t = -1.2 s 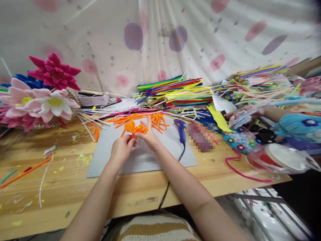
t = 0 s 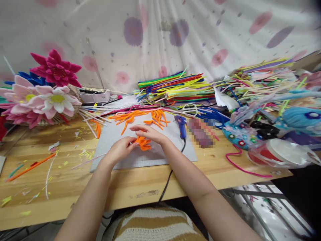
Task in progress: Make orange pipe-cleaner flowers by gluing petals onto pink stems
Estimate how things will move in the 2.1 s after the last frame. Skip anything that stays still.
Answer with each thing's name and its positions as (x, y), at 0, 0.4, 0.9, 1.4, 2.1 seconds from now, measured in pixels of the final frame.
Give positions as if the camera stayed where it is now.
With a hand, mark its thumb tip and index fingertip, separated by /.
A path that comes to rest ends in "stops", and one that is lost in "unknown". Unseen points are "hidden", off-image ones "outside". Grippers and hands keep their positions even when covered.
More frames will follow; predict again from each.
orange pipe-cleaner flower with pink stem: (142, 143) (141, 141) (135, 126) (138, 126) (132, 124)
left hand: (138, 143)/(139, 143) (136, 140)/(137, 141) (134, 133)/(134, 132) (141, 134)/(142, 136) (136, 132)/(137, 132)
right hand: (134, 134)/(129, 130) (135, 136)/(131, 135) (143, 126)/(138, 118) (139, 124)/(140, 117) (132, 118)/(134, 116)

